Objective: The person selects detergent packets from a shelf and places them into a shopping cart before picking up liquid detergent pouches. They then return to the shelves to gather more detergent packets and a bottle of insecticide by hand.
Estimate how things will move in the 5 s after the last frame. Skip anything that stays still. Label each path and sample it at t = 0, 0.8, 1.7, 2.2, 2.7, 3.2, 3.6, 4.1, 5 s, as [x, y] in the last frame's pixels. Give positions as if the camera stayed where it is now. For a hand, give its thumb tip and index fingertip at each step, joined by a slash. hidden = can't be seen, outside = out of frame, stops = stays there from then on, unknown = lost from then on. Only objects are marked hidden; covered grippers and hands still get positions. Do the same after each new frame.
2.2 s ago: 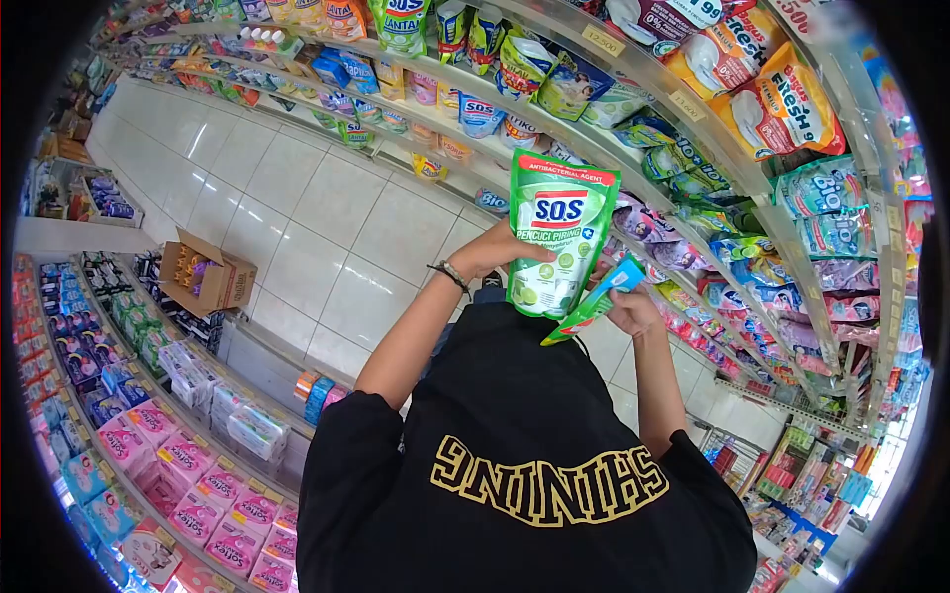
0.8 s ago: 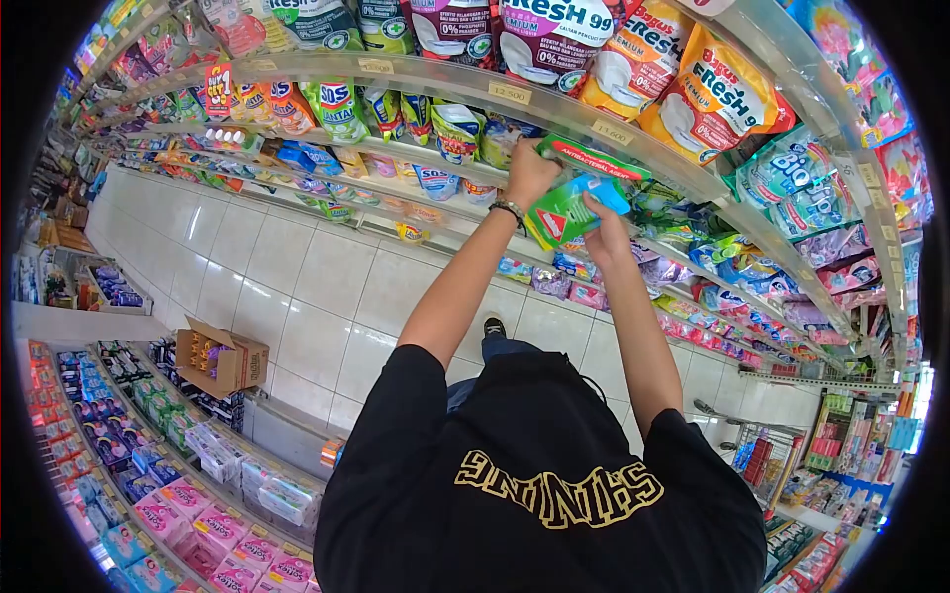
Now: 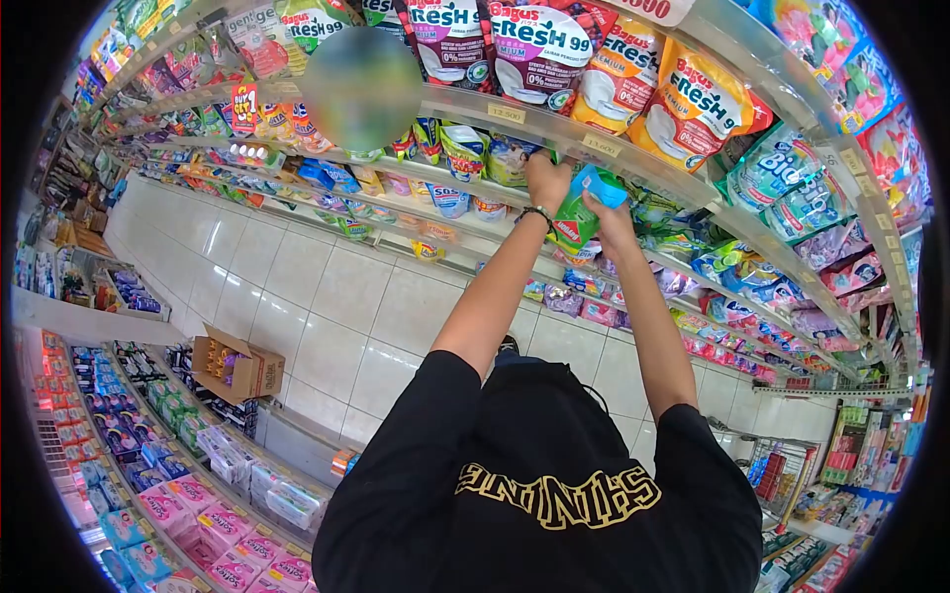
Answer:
green and white SOS dish soap pouch: [582, 166] [563, 196] [563, 196] hidden hidden hidden hidden hidden hidden
green and blue Baygon insecticide pouch: [586, 206] [592, 211] [265, 338] [177, 243] [163, 202] [146, 183] [120, 183] stops
left hand: [574, 155]/[563, 153] [554, 195]/[543, 170] [223, 314]/[237, 314] [175, 314]/[184, 317] [190, 344]/[195, 349] [138, 273]/[140, 275] [144, 302]/[148, 306] [123, 276]/[126, 277] [107, 244]/[110, 245]
right hand: [586, 193]/[587, 186] [601, 199]/[598, 190] [299, 304]/[288, 322] [176, 259]/[181, 258] [160, 214]/[165, 213] [144, 192]/[147, 191] [118, 191]/[121, 189] [115, 188]/[117, 188] [113, 185]/[116, 184]

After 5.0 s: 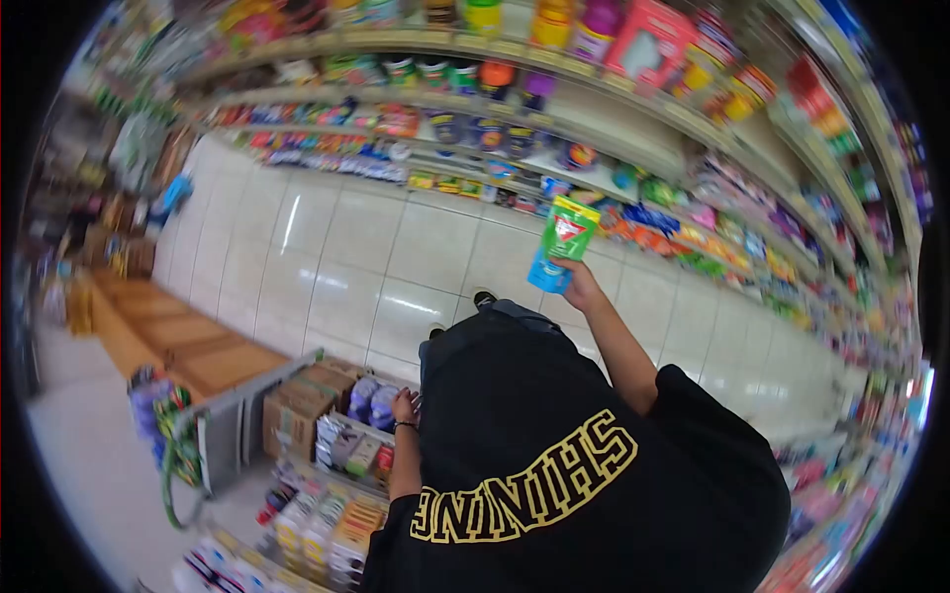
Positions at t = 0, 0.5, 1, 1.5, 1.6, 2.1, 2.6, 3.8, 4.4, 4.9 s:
green and blue Baygon insecticide pouch: [563, 245] [578, 326] [584, 334] [600, 330] [600, 331] [581, 342] [565, 321] [526, 303] [521, 307] [517, 315]
left hand: [404, 388]/[406, 384] [371, 346]/[373, 343] [397, 337]/[400, 334] [391, 349]/[394, 350] [392, 353]/[393, 351] [385, 353]/[386, 349] [381, 367]/[382, 363] [359, 373]/[356, 364] [309, 409]/[289, 335] unknown
right hand: [554, 258]/[549, 249] [576, 331]/[565, 320] [586, 335]/[576, 325] [596, 337]/[593, 322] [597, 339]/[593, 324] [567, 349]/[574, 332] [542, 336]/[558, 314] [510, 318]/[523, 298] [503, 324]/[516, 303] [502, 334]/[514, 311]

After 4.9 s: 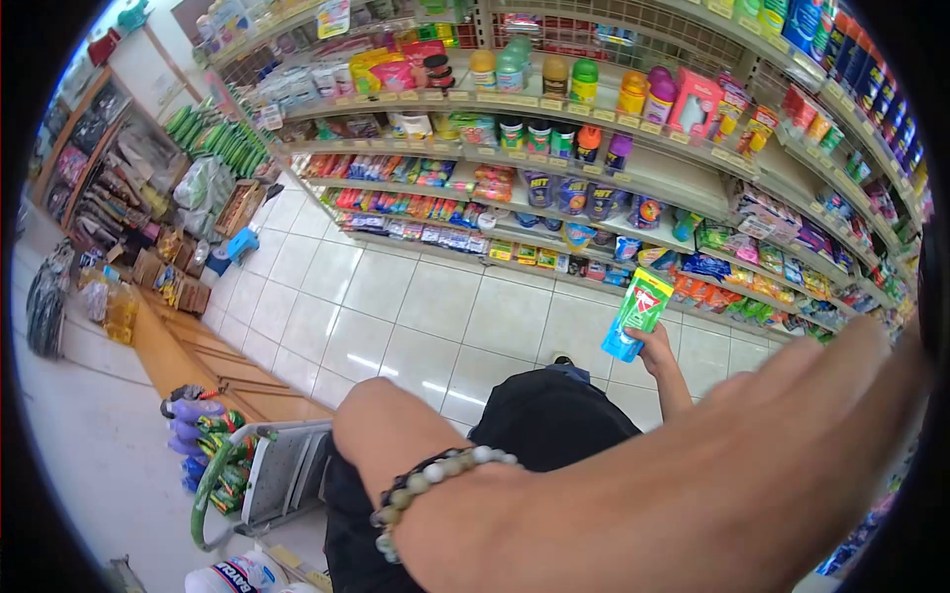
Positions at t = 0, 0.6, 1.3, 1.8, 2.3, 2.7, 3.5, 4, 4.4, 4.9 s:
green and blue Baygon insecticide pouch: [637, 314] [642, 324] [647, 318] [689, 331] [684, 335] [643, 355] [624, 343] [613, 367] [631, 331] [671, 185]
left hand: outside/[879, 326] [573, 303]/[578, 264] [474, 389]/[474, 391] [559, 380]/[560, 378] [614, 413]/[619, 413] [623, 429]/[629, 427] [617, 429]/[624, 425] [612, 427]/[619, 424] stops
right hand: [627, 330]/[632, 315] [632, 338]/[636, 321] [637, 331]/[640, 316] [691, 336]/[689, 331] [687, 344]/[681, 337] [645, 364]/[638, 355] [625, 352]/[622, 344] [613, 377]/[610, 369] [627, 342]/[632, 322] [671, 186]/[667, 176]

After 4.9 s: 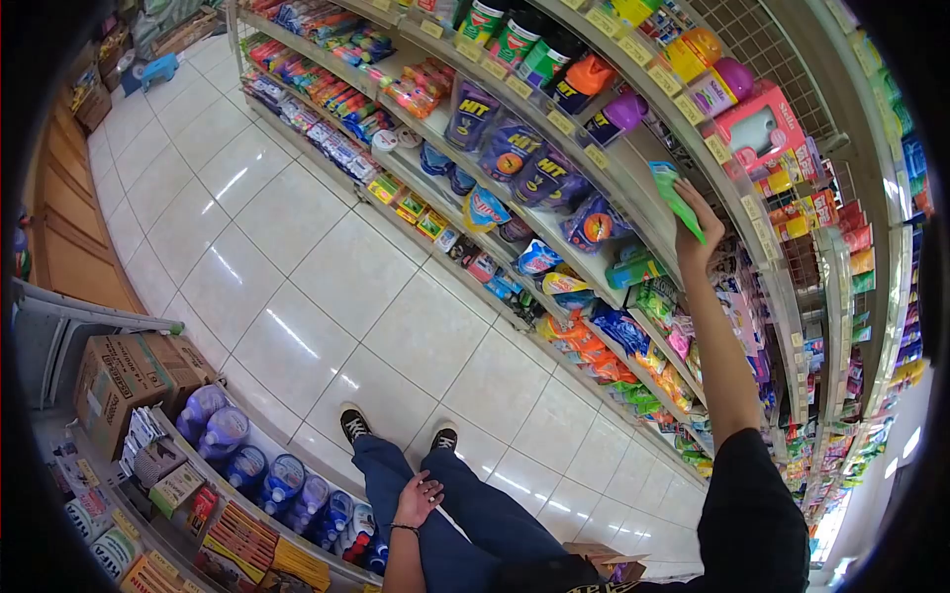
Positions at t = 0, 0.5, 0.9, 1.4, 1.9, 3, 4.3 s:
green and blue Baygon insecticide pouch: [677, 200] [654, 148] [659, 158] [679, 192] [699, 225] [654, 162] [648, 163]
left hand: [419, 476]/[429, 474] [421, 479]/[430, 476] [418, 478]/[426, 476] [415, 475]/[426, 473] [419, 475]/[428, 474] [425, 479]/[434, 478] [323, 471]/[330, 471]
right hand: [674, 203]/[680, 184] [649, 156]/[654, 153] [653, 161]/[654, 160] [681, 193]/[681, 189] [702, 222]/[700, 217] [674, 164]/[675, 155] [598, 512]/[593, 498]

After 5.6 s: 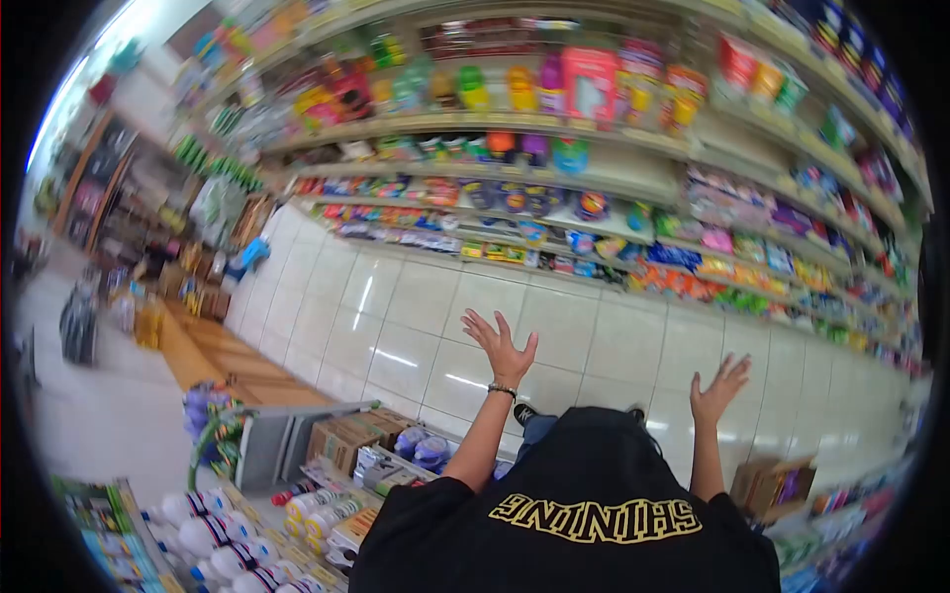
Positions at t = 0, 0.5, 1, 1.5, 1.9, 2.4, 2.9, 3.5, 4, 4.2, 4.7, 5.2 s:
left hand: [536, 332]/[494, 307] [643, 361]/[645, 336] [728, 360]/[722, 354] [886, 361]/[885, 360] [879, 362]/[877, 360] [915, 371]/[914, 372] unknown
right hand: [701, 374]/[735, 352] [746, 462]/[745, 461] [829, 458]/[825, 460] [816, 470]/[811, 476] [872, 460]/[870, 465] [880, 457]/[877, 458] unknown

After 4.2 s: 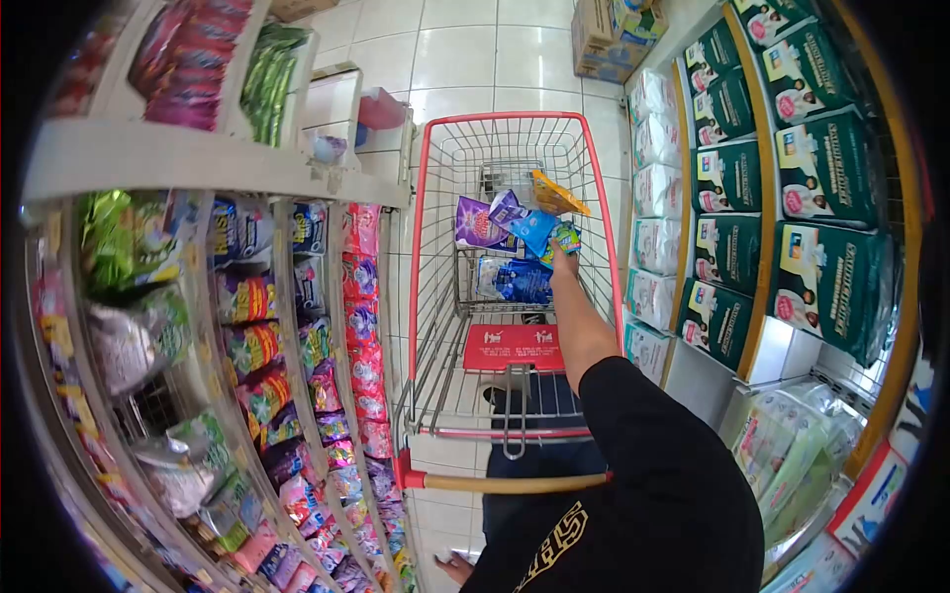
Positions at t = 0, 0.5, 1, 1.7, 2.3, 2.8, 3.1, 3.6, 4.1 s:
bunch of blue and lime Bio+ pouches: [561, 243] [542, 257] [484, 328] outside outside outside outside outside outside
left hand: [446, 549]/[430, 547] [471, 555]/[451, 557] [391, 530]/[383, 520] outside outside outside outside outside outside
right hand: [552, 245]/[567, 253] [541, 259]/[545, 266] [492, 343]/[494, 321] outside outside outside outside outside outside

